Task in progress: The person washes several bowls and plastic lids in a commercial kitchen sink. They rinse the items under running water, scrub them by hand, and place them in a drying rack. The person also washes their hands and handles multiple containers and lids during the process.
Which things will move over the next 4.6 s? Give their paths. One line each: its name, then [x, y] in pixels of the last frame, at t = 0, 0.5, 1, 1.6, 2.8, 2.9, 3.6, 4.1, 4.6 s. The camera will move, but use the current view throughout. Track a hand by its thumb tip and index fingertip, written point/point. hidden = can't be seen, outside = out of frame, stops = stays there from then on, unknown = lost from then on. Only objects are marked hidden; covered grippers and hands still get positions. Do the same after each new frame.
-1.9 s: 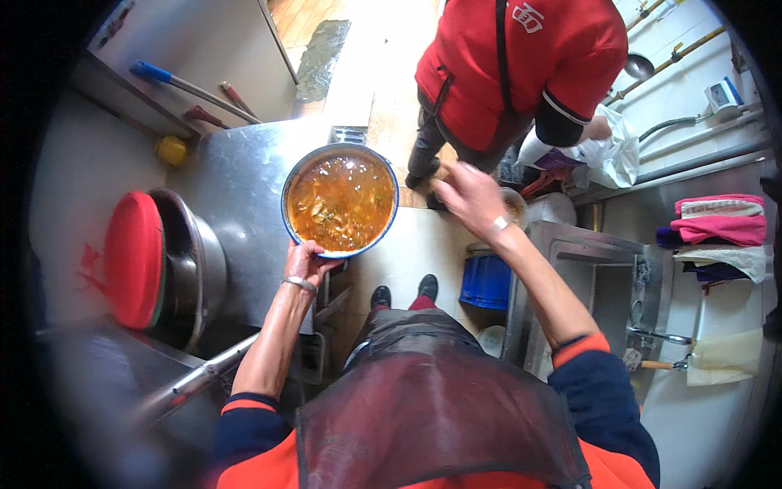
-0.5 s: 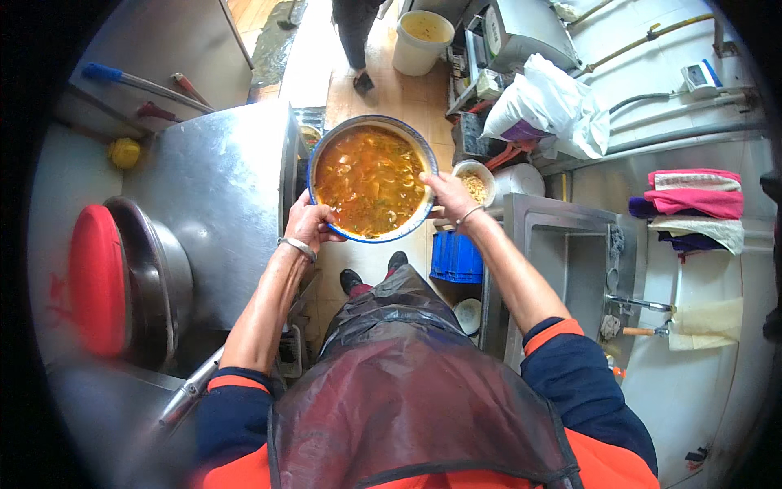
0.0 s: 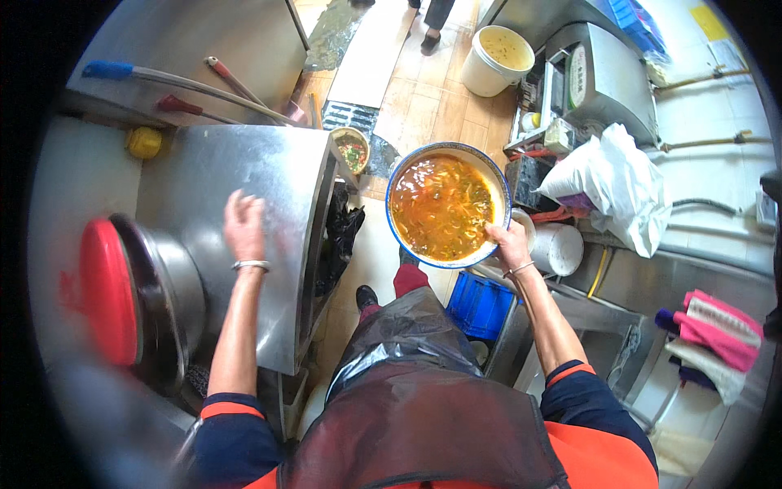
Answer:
large blue-and-white patterned bowl: [447, 205] [408, 179] [398, 172] [415, 162] [558, 330] [569, 338] [600, 364] [601, 368] [602, 378]
chrome tap lever: [649, 422] [649, 422] [649, 422] [649, 422] [649, 422] [649, 422] [664, 414] [663, 421] [664, 426]
left hand: [264, 198]/[247, 186] [232, 230]/[209, 220] [245, 236]/[217, 227] [247, 228]/[220, 218] [565, 286]/[559, 280] [577, 298]/[570, 294] [610, 345]/[602, 343] [612, 349]/[603, 348] [613, 359]/[605, 359]
right hand: [484, 222]/[479, 218] [436, 192]/[434, 191] [402, 163]/[411, 162] [440, 155]/[443, 153] [591, 348]/[588, 338] [583, 370]/[577, 366] [655, 412]/[660, 412] [653, 416]/[664, 414] [652, 408]/[659, 412]

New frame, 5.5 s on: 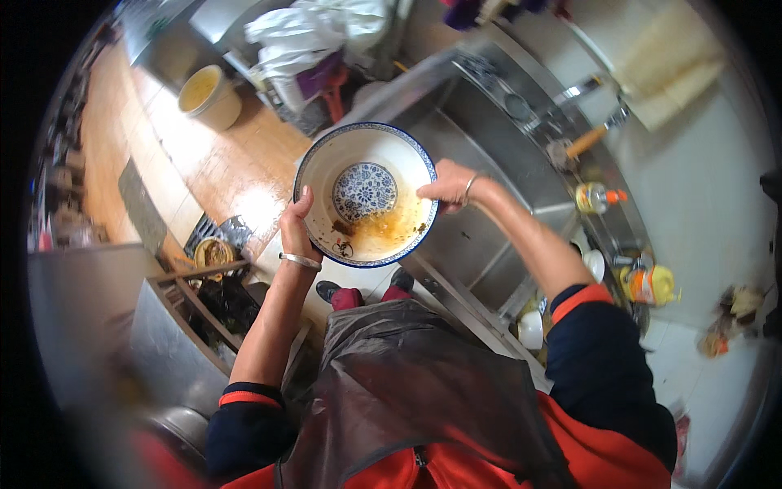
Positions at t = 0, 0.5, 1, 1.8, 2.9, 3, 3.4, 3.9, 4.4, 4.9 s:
large blue-and-white patterned bowl: [365, 194] [242, 229] [221, 246] [224, 222] [194, 274] [190, 263] [270, 217] [497, 247] [571, 298] [565, 295]
left hand: [307, 188]/[324, 184] [205, 253]/[214, 245] [187, 274]/[196, 261] [155, 315]/[153, 319] [226, 380]/[219, 400] [224, 380]/[218, 401] [197, 358]/[198, 377] [209, 251]/[198, 256] [250, 223]/[243, 223] [260, 258]/[260, 256]
right hand: [419, 199]/[428, 202] [257, 231]/[264, 225] [237, 264]/[237, 261] [228, 191]/[229, 194] [188, 252]/[186, 252] [187, 243]/[184, 242] [297, 211]/[302, 207] [504, 287]/[504, 280] [558, 331]/[553, 326] [555, 323]/[550, 320]

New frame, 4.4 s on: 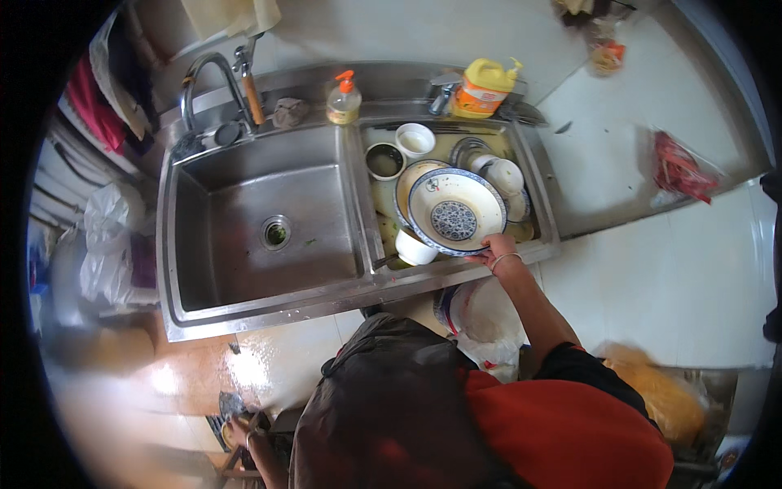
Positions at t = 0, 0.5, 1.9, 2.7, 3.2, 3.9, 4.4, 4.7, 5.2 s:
chrome tap lever: [242, 56] [242, 56] [242, 56] [242, 56] [242, 56] [242, 56] [262, 56] [281, 60] [281, 60]
left hand: [232, 413]/[231, 416] [260, 425]/[260, 423] [463, 180]/[472, 187] [442, 181]/[440, 181] [449, 133]/[466, 145] [281, 175]/[293, 181] [289, 131]/[303, 127] [292, 133]/[304, 128] [278, 156]/[299, 146]
right hand: [484, 240]/[479, 239] [480, 233]/[475, 233] [470, 190]/[470, 198] [468, 192]/[464, 196] [445, 144]/[436, 157] [307, 111]/[318, 96] [281, 65]/[284, 50] [304, 124]/[294, 131] [262, 145]/[274, 151]

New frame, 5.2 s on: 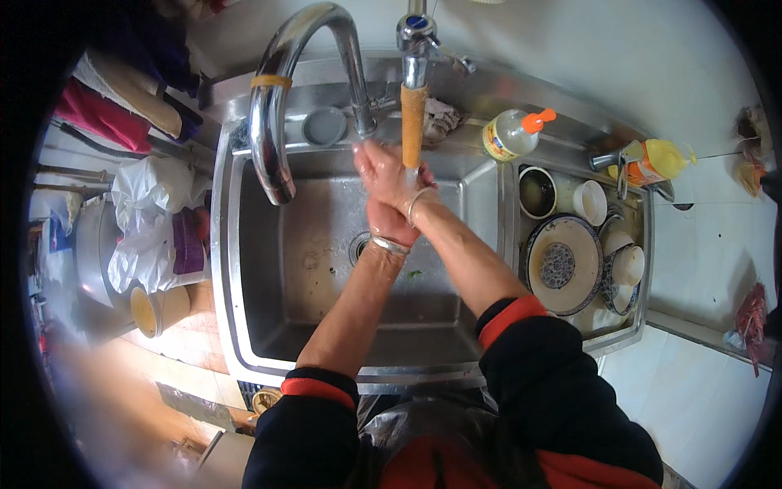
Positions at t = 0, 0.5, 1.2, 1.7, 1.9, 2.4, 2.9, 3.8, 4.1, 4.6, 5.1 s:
left hand: [376, 162]/[408, 154] [429, 187]/[434, 196] [408, 81]/[431, 91] [397, 91]/[430, 83] [400, 104]/[436, 95] [327, 201]/[343, 190] [449, 237]/[474, 227] [410, 246]/[473, 221] [465, 233]/[468, 234] [419, 168]/[437, 169] [428, 175]/[440, 172]
right hand: [355, 144]/[370, 153] [389, 173]/[399, 193] [380, 219]/[370, 207] [412, 231]/[364, 227] [362, 244]/[347, 239] [414, 157]/[387, 174] [371, 104]/[340, 132] [387, 125]/[375, 114] [345, 140]/[335, 157] [386, 144]/[382, 146] [389, 229]/[382, 210]

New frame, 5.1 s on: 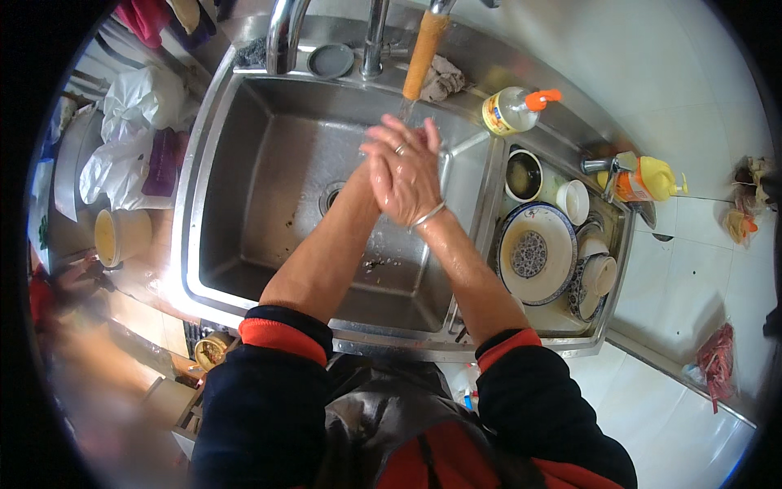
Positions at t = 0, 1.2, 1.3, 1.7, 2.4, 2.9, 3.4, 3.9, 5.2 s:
left hand: [421, 127]/[433, 128] [405, 215]/[406, 178] [381, 257]/[381, 222] [274, 343]/[264, 329] [263, 442]/[253, 450] [266, 438]/[257, 448] [282, 446]/[267, 455] [301, 455]/[286, 463] [284, 446]/[266, 457]
right hand: [371, 161]/[368, 142] [452, 73]/[435, 98] [397, 193]/[390, 207] [375, 299]/[378, 283] [346, 283]/[345, 244] [351, 274]/[351, 234] [313, 301]/[325, 278] [254, 284]/[261, 283] [240, 292]/[246, 292]

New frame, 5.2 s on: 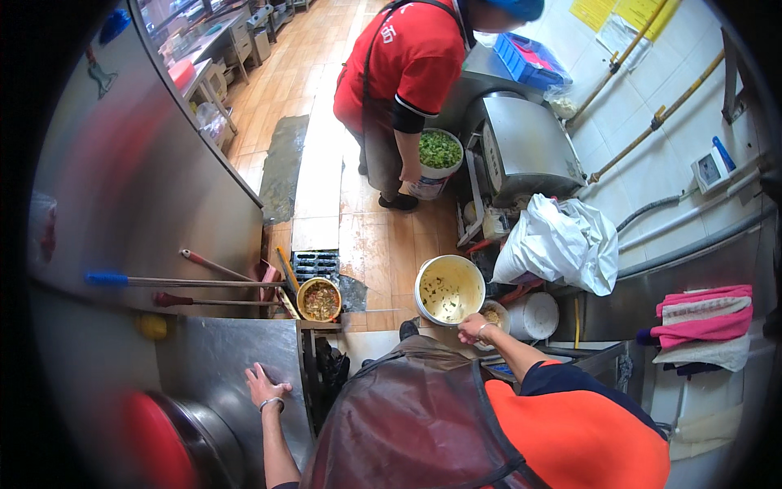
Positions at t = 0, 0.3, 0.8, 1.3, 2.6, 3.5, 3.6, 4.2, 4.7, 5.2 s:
red plastic lid stacked on a green lid: [155, 443] [155, 443] [155, 443] [179, 483] [178, 479] [238, 369] [250, 389] [256, 385] [258, 399] [259, 396]
left hand: [288, 391]/[254, 364] [288, 389]/[253, 362] [286, 410]/[270, 403] [215, 480]/[223, 484] [209, 488]/[205, 483] [264, 411]/[258, 401] [275, 423]/[272, 420] [273, 424]/[272, 421] [271, 436]/[269, 441] [265, 425]/[264, 423]
right hand: [457, 326]/[458, 332] [476, 335]/[475, 340] [460, 323]/[460, 331] [471, 312]/[472, 315] [468, 306]/[469, 308] [472, 320]/[471, 323] [469, 319]/[470, 323] [451, 298]/[453, 304] [427, 269]/[427, 268] [455, 305]/[455, 309]

